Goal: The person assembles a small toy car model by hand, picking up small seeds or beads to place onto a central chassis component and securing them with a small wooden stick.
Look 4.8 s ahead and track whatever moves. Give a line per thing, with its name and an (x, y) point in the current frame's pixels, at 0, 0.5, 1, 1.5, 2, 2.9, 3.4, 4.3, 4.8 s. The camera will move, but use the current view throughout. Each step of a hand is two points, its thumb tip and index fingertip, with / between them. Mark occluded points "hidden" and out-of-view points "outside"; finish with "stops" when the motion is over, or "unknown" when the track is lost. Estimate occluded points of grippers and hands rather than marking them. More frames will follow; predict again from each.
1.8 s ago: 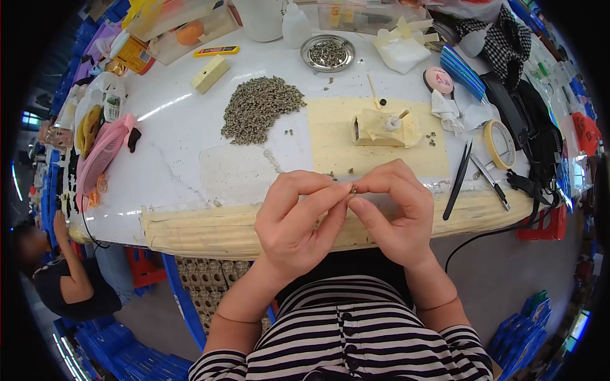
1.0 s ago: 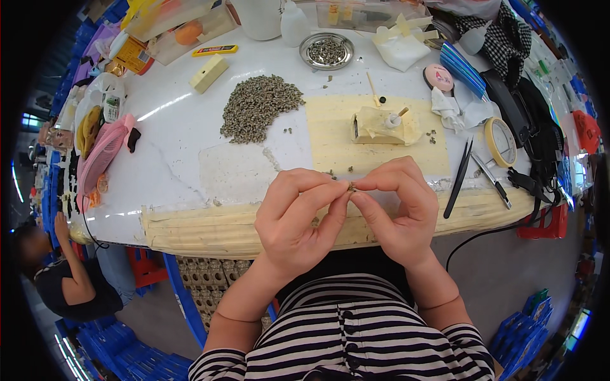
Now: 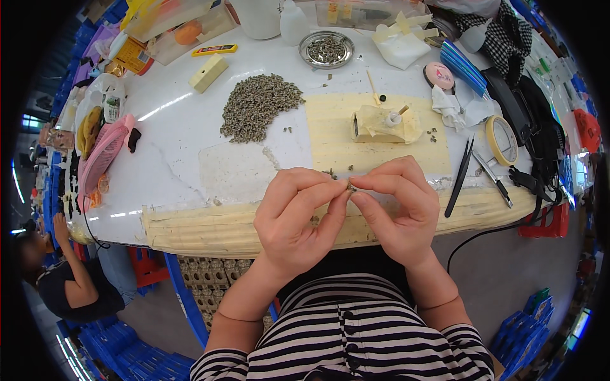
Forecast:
right hand: (351, 199)/(356, 183) (351, 200)/(355, 189) (352, 196)/(359, 184) (353, 200)/(359, 188) (351, 196)/(355, 185) (359, 190)/(359, 184) (356, 193)/(361, 187) (359, 188)/(355, 180) (418, 118)/(422, 105)

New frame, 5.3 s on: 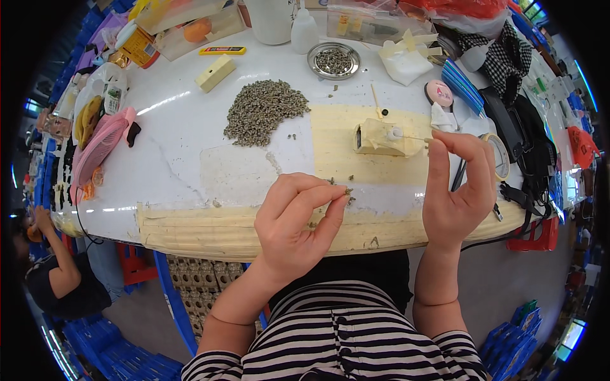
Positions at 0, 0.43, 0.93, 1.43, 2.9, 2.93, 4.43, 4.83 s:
wooden-handled glue applicator needle: (425, 140) (388, 182) (385, 184) hidden (406, 128) stops
right hand: (428, 141)/(436, 141) (396, 179)/(389, 168) (393, 181)/(387, 171) unknown

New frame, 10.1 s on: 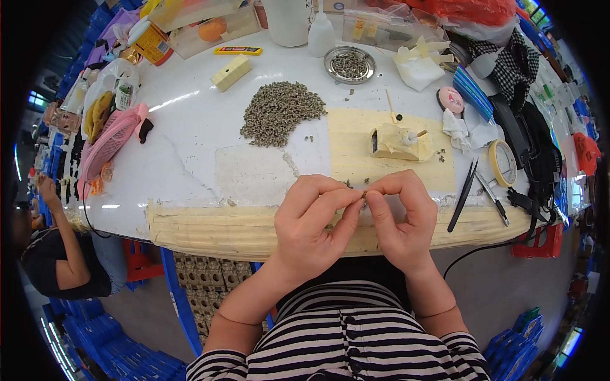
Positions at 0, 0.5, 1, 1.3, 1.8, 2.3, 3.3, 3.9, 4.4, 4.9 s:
wooden-handled glue applicator needle: (420, 133) (420, 133) (420, 133) (420, 133) (420, 133) (420, 133) (398, 188) stops
right hand: (366, 196)/(373, 195) (368, 192)/(373, 193) (366, 195)/(375, 194) (365, 197)/(377, 197) (369, 193)/(373, 194) (435, 145)/(442, 136) (404, 185)/(394, 175) (399, 186)/(392, 179) (399, 186)/(393, 179) (396, 183)/(398, 178)

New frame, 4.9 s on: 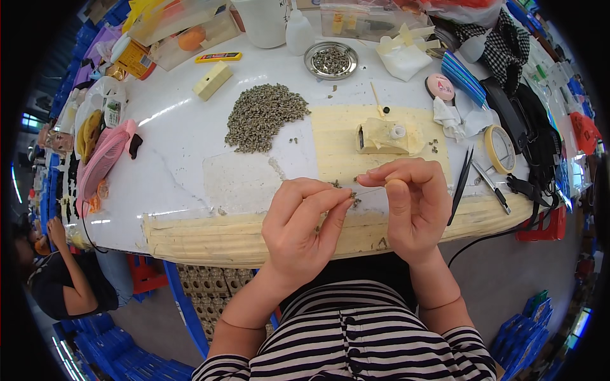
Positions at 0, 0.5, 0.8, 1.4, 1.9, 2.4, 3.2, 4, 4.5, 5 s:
wooden-handled glue applicator needle: (385, 186) (418, 170) (420, 125) (410, 132) stops
right hand: (384, 181)/(386, 175) (420, 165)/(417, 157) (422, 122)/(431, 122) (356, 197)/(362, 194) (361, 195)/(367, 193) (361, 193)/(370, 194) (362, 189)/(369, 191) (365, 193)/(373, 195) (365, 192)/(372, 192) (356, 205)/(364, 200)

